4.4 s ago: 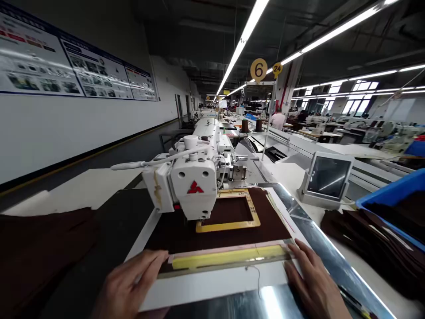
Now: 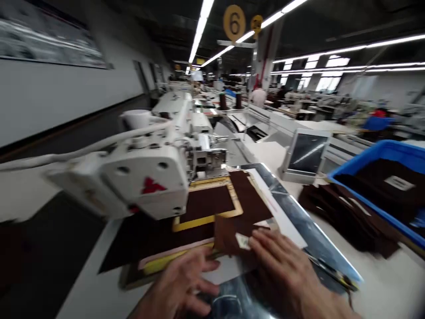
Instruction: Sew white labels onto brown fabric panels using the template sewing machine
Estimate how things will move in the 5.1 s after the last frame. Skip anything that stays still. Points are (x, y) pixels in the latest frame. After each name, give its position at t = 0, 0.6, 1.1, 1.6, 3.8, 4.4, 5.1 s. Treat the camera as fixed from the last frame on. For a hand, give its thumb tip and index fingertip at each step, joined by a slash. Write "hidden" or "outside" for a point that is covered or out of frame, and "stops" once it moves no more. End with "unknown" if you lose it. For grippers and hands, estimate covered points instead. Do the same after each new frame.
small brown fabric piece with white label: (244, 239) (227, 268) (218, 263) (216, 263) (206, 208) stops
large brown fabric panel: (189, 230) (189, 230) (189, 230) (189, 230) (203, 231) (207, 228) (207, 228)
left hand: (205, 259)/(210, 256) (202, 271)/(210, 273) (188, 248)/(188, 252) (186, 247)/(188, 255) (177, 234)/(182, 224) stops
right hand: (265, 259)/(252, 241) (205, 240)/(198, 221) (213, 220)/(215, 217) (214, 216)/(218, 219) (185, 195)/(186, 195) (183, 192)/(183, 190) (185, 188)/(185, 189)

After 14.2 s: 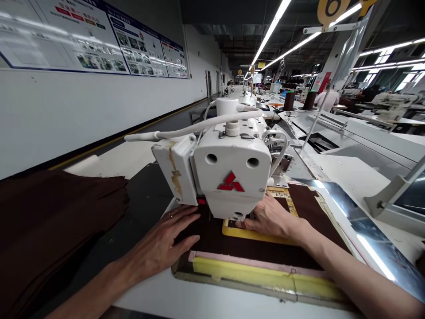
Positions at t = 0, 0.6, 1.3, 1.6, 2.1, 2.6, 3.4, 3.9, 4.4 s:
left hand: (194, 238)/(201, 215) (182, 223)/(188, 213) (184, 223)/(190, 214) (183, 224)/(190, 214) (182, 224)/(190, 214) (198, 239)/(208, 229) (229, 237)/(235, 231) (205, 247)/(217, 237) (204, 243)/(215, 236)
right hand: (240, 221)/(237, 209) (238, 222)/(237, 208) (238, 222)/(236, 208) (238, 223)/(236, 207) (241, 222)/(237, 209) (242, 221)/(237, 206) (238, 222)/(238, 208) (242, 221)/(238, 210) (242, 220)/(242, 218)

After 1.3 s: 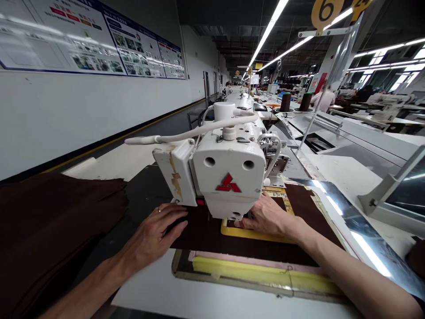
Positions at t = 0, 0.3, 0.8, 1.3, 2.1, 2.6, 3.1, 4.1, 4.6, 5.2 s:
left hand: (184, 224)/(190, 215) (183, 225)/(190, 215) (182, 225)/(189, 215) (198, 239)/(207, 229) (228, 237)/(234, 230) (204, 246)/(216, 237) (204, 243)/(214, 236) (202, 238)/(212, 233) stops
right hand: (237, 222)/(235, 209) (236, 223)/(234, 208) (240, 222)/(236, 209) (240, 221)/(235, 207) (236, 222)/(237, 209) (240, 221)/(237, 211) (241, 220)/(241, 218) (240, 220)/(237, 215) (240, 220)/(235, 212) (242, 219)/(235, 206)

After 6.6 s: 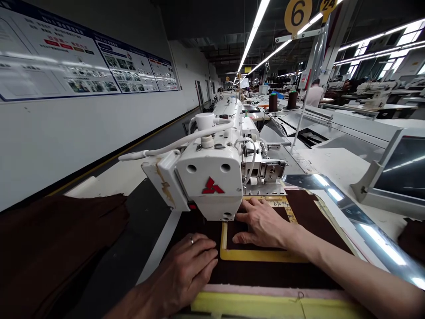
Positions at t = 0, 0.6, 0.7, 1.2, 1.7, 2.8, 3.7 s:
small brown fabric piece with white label: (259, 234) (264, 251) (265, 253) (265, 255) (263, 253) stops
large brown fabric panel: (254, 267) (259, 293) (259, 299) (259, 303) (254, 303) (255, 298) (257, 303)
left hand: (211, 260)/(223, 255) (227, 281)/(235, 269) (227, 286)/(235, 274) (226, 286)/(234, 280) (211, 273)/(219, 281) (207, 263)/(208, 281) (210, 263)/(210, 282)
right hand: (233, 241)/(234, 220) (232, 262)/(233, 228) (231, 266)/(233, 230) (232, 271)/(233, 233) (265, 247)/(256, 232) (312, 252)/(301, 243) (310, 252)/(300, 242)

